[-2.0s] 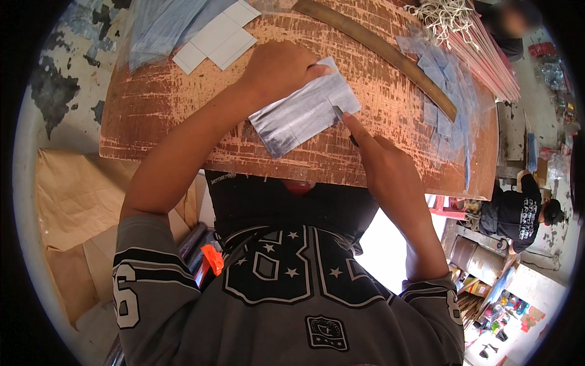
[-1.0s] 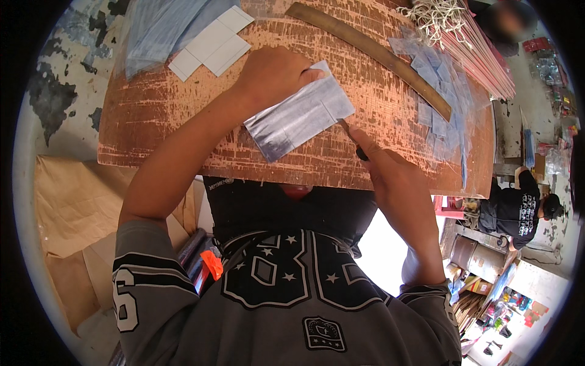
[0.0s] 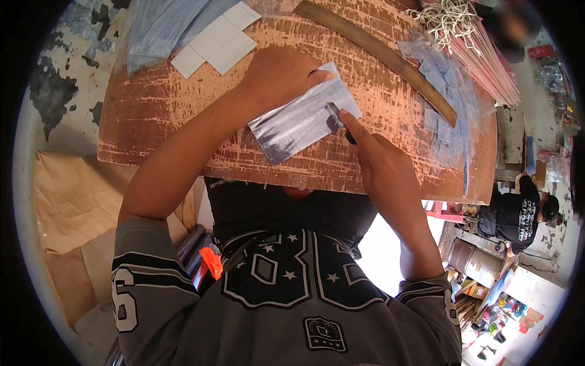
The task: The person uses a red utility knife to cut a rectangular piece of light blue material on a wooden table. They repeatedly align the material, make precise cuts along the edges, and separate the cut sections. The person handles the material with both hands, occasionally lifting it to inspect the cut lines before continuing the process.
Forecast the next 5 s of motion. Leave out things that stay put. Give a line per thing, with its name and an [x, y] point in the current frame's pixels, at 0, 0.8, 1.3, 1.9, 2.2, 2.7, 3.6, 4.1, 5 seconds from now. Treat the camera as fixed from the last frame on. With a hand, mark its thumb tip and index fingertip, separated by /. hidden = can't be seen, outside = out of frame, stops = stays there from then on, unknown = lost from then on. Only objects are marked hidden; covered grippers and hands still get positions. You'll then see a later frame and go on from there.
stack of translucent light blue plastic sheets: [304, 115] [305, 116] [304, 114] [306, 113] [306, 114] [304, 114] [356, 107] [351, 113] [342, 98]
red utility knife: [347, 131] [351, 138] [360, 159] [419, 112] [416, 110] [424, 112] stops
left hand: [327, 77]/[303, 77] [329, 77]/[304, 77] [326, 77]/[301, 76] [328, 78]/[302, 81] [329, 80]/[303, 81] [330, 79]/[303, 82] [347, 118]/[346, 88] [336, 118]/[322, 81] [338, 88]/[332, 79]
right hand: [363, 153]/[347, 116] [366, 158]/[350, 123] [376, 180]/[361, 143] [411, 121]/[424, 103] [402, 114]/[412, 103] [348, 107]/[354, 111] [377, 115]/[392, 103] [376, 122]/[386, 107] [356, 116]/[360, 110]

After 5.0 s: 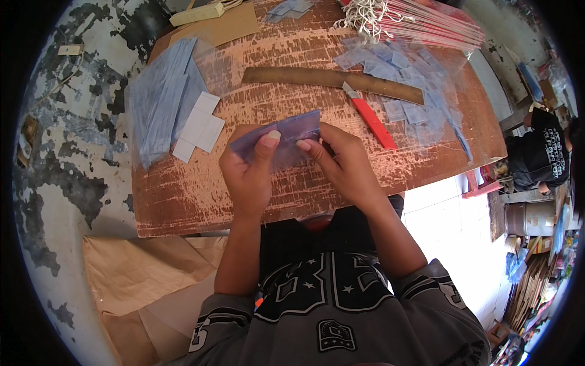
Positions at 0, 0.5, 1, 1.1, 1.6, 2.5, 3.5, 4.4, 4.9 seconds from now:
stack of translucent light blue plastic sheets: [283, 139] [287, 157] [287, 163] [291, 164] [312, 157] [335, 131] [335, 123] [330, 130] [312, 150]
left hand: [269, 136]/[269, 129] [260, 130]/[269, 124] [265, 138]/[274, 131] [268, 136]/[278, 131] [283, 148]/[294, 139] [292, 155]/[299, 143] [302, 178]/[283, 150] [278, 151]/[287, 144] [289, 147]/[296, 143]
right hand: [302, 147]/[308, 139] [303, 163]/[316, 158] [309, 166]/[314, 159] [312, 168]/[319, 163] [335, 146]/[325, 144] [359, 129]/[345, 122] [368, 120]/[354, 107] [353, 128]/[339, 124] [331, 151]/[320, 144]

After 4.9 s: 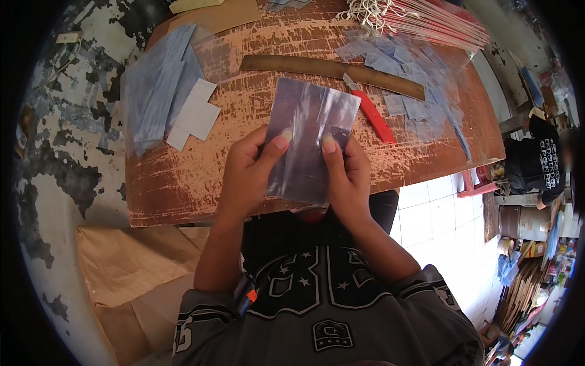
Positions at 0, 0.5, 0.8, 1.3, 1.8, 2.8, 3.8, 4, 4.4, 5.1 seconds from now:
stack of translucent light blue plastic sheets: [309, 140] [305, 212] [294, 213] [292, 145] [282, 140] stops
red utility knife: [371, 110] [371, 110] [371, 110] [371, 110] [371, 110] [363, 103] [315, 166] [318, 168] [327, 175] [331, 168]
left hand: [285, 136]/[293, 133] [299, 208]/[290, 199] [289, 196]/[280, 188] [261, 109]/[269, 122] [268, 97]/[261, 114] [267, 100]/[261, 98] stops
right hand: [329, 142]/[318, 135] [327, 193]/[329, 188] [325, 192]/[328, 193] [328, 141]/[323, 151] [319, 135]/[315, 145] [369, 123]/[371, 105] [348, 180]/[317, 153] [351, 182]/[319, 155] [361, 189]/[329, 163] [360, 185]/[335, 157]

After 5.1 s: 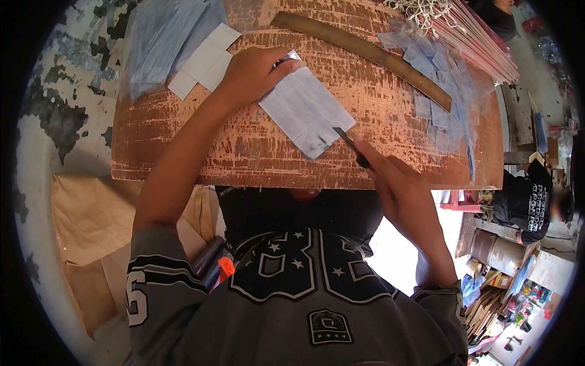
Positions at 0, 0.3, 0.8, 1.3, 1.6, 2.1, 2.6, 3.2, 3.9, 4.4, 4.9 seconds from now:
stack of translucent light blue plastic sheets: [303, 106] [304, 106] [304, 107] [304, 108] [302, 106] [303, 106] [304, 107] [304, 110] [303, 106] [309, 77] [323, 93]
red utility knife: [360, 156] [343, 149] [341, 149] [351, 163] [356, 168] [341, 148] [340, 148] [346, 158] [420, 122] [411, 107] [424, 114]
left hand: [298, 65]/[288, 63] [300, 65]/[290, 62] [298, 66]/[288, 57] [299, 65]/[288, 63] [297, 65]/[287, 62] [300, 65]/[290, 64] [297, 65]/[288, 61] [300, 67]/[289, 68] [297, 61]/[289, 62] [278, 33]/[277, 44] [249, 97]/[256, 90]
right hand: [376, 178]/[360, 144] [360, 168]/[341, 133] [364, 170]/[339, 133] [374, 183]/[350, 148] [378, 185]/[357, 153] [360, 166]/[339, 131] [361, 167]/[339, 132] [369, 177]/[344, 144] [417, 134]/[424, 108] [402, 114]/[415, 96] [367, 115]/[355, 113]

